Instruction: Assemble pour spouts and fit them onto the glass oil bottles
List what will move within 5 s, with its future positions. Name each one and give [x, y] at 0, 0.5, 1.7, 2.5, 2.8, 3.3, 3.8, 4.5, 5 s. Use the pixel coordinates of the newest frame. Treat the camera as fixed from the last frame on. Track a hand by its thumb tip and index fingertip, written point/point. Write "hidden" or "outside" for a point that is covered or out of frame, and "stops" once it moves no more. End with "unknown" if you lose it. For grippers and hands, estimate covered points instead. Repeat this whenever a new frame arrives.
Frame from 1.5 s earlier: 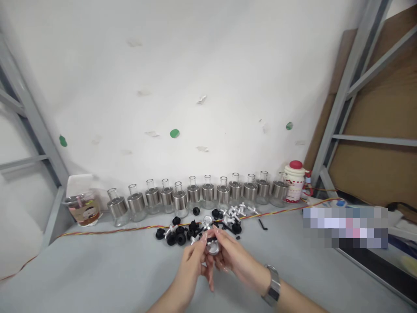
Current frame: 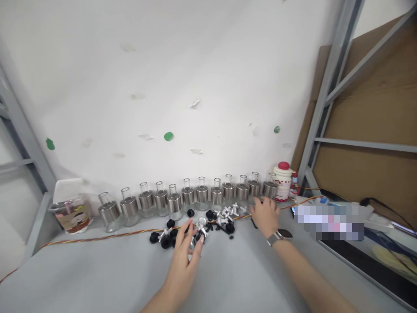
silver pour spout with black stopper: [246, 218] [268, 205] stops
black rubber stopper: hidden hidden [199, 236] [201, 237] [196, 241] [190, 251] [193, 246] [191, 250] [192, 252]
silver pour spout: hidden hidden [215, 229] [209, 235] [204, 239] [199, 245] [204, 233] [200, 250] [200, 251]
left hand: [198, 240]/[197, 222] [181, 245]/[184, 240] [198, 240]/[196, 234] [200, 236]/[196, 235] [197, 231]/[195, 240] [191, 232]/[195, 234] [191, 227]/[203, 233] [191, 227]/[195, 256] [189, 237]/[195, 247]
right hand: [254, 206]/[253, 199] [241, 209]/[238, 207] [218, 219]/[213, 227] [210, 229]/[206, 231] [207, 236]/[201, 232] [207, 246]/[198, 229] [212, 230]/[211, 232] [209, 252]/[203, 257] [205, 251]/[205, 262]

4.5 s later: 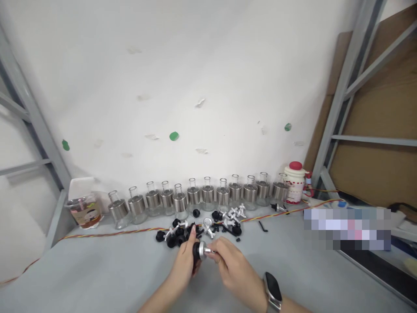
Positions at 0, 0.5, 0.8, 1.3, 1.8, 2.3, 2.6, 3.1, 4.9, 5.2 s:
black rubber stopper: [196, 251] [197, 253] [199, 256] hidden hidden hidden [201, 242] hidden hidden hidden
silver pour spout: [205, 251] [205, 253] [205, 256] [206, 260] [202, 252] [204, 255] [208, 239] [194, 231] [202, 242] [201, 241]
black spout flip cap: [263, 227] [263, 227] [263, 227] [263, 227] [263, 227] [263, 227] [263, 227] [263, 227] hidden [252, 223]
left hand: [196, 228]/[200, 257] [194, 238]/[200, 248] [199, 242]/[206, 244] [201, 248]/[206, 259] [200, 232]/[202, 261] [199, 238]/[203, 261] [210, 245]/[209, 231] [198, 229]/[198, 229] [206, 236]/[207, 241] [205, 235]/[205, 239]
right hand: [214, 254]/[207, 258] [210, 253]/[210, 264] [219, 264]/[211, 276] [207, 254]/[215, 272] [208, 261]/[207, 257] [210, 253]/[218, 270] [215, 234]/[215, 250] [239, 241]/[237, 237] [250, 217]/[254, 218] [246, 219]/[248, 219]

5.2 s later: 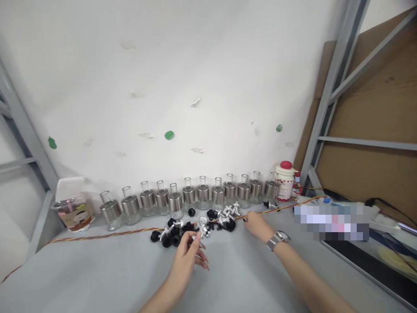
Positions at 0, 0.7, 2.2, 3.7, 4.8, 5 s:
silver pour spout: [196, 239] [203, 246] [206, 255] [200, 255] [204, 263] [205, 264]
black spout flip cap: [246, 220] [213, 240] [212, 248] [207, 244] [210, 245] [213, 250]
left hand: [201, 234]/[200, 237] [207, 249]/[209, 242] [214, 255]/[219, 253] [197, 240]/[200, 237] [205, 241]/[210, 245] [205, 242]/[211, 245]
right hand: [240, 217]/[242, 217] [219, 229]/[220, 227] [221, 241]/[221, 248] [214, 250]/[206, 236] [214, 251]/[207, 239] [215, 256]/[209, 243]

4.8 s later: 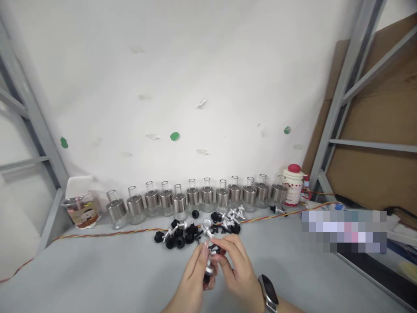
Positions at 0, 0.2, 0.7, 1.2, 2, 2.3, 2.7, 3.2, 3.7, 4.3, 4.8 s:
black rubber stopper: [207, 277] [207, 280] hidden hidden [254, 215] stops
silver pour spout: [209, 267] [211, 269] [237, 213] [242, 211] [250, 211] stops
black rubber stopper: [235, 229] [235, 229] [235, 229] [235, 229] [233, 228] [234, 221] [226, 220] [219, 228] [214, 233] [212, 235] [213, 238]
silver pour spout: hidden hidden hidden hidden hidden hidden hidden hidden [191, 229] [190, 232] [206, 246]
left hand: [209, 245]/[214, 249] [210, 245]/[215, 248] [197, 235]/[201, 226] [192, 232]/[191, 219] [185, 237]/[182, 234] [184, 242]/[181, 234] [184, 229]/[185, 222] [180, 233]/[186, 223] [190, 224]/[191, 217] [195, 230]/[194, 225] [212, 248]/[210, 229]
right hand: [219, 255]/[211, 242] [220, 260]/[214, 247] [242, 208]/[241, 210] [244, 212]/[245, 211] [232, 225]/[231, 219] [234, 214]/[232, 215] [229, 216]/[228, 219] [222, 223]/[217, 224] [218, 230]/[214, 227] [215, 233]/[212, 235] [215, 231]/[210, 230]

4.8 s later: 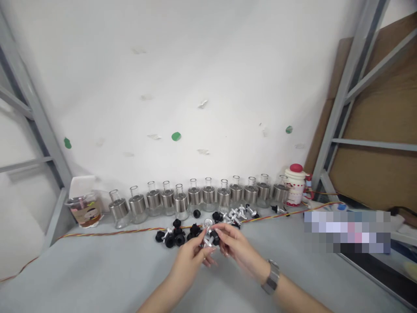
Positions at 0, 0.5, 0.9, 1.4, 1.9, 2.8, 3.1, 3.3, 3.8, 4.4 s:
black rubber stopper: [214, 237] [210, 238] [212, 241] [211, 246] [211, 248] [212, 250] [212, 249] [212, 255] [208, 251] [194, 244]
silver pour spout: [207, 245] [208, 246] [210, 249] [211, 254] [212, 258] [212, 259] [212, 258] [212, 263] [210, 259] [200, 239]
left hand: [214, 247]/[211, 229] [211, 245]/[211, 229] [211, 252]/[209, 241] [212, 255]/[210, 236] [216, 260]/[212, 243] [216, 259]/[211, 252] [217, 259]/[212, 250] [218, 265]/[210, 261] [216, 257]/[207, 260] [200, 227]/[206, 232]
right hand: [217, 230]/[212, 230] [214, 231]/[212, 233] [218, 256]/[214, 252] [218, 255]/[213, 245] [218, 257]/[212, 249] [219, 261]/[214, 256] [219, 257]/[215, 256] [220, 262]/[218, 265] [219, 261]/[215, 265] [223, 236]/[221, 230]

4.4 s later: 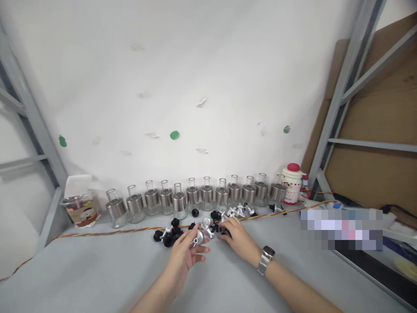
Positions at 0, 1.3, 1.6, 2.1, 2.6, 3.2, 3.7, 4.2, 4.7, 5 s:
black rubber stopper: [192, 243] hidden hidden hidden [192, 256] [193, 251] [193, 247] hidden hidden hidden
silver pour spout: [198, 238] [203, 240] [205, 242] [203, 240] [195, 248] [201, 243] [195, 238] [205, 250] [206, 245] [206, 244]
black spout flip cap: [223, 232] hidden hidden [229, 232] [230, 228] [216, 226] [214, 226] [210, 243] [208, 244] [206, 245]
left hand: [199, 226]/[204, 231] [204, 236]/[204, 226] [206, 237]/[206, 229] [205, 235]/[206, 229] [198, 228]/[200, 240] [204, 232]/[207, 242] [206, 236]/[202, 239] [210, 250]/[214, 242] [205, 245]/[212, 244] [206, 246]/[211, 243]
right hand: [222, 235]/[219, 229] [213, 238]/[213, 229] [211, 242]/[212, 234] [206, 244]/[205, 242] [233, 234]/[232, 229] [216, 229]/[220, 228] [218, 225]/[219, 229] [213, 233]/[215, 240] [212, 235]/[215, 241] [212, 234]/[215, 249]

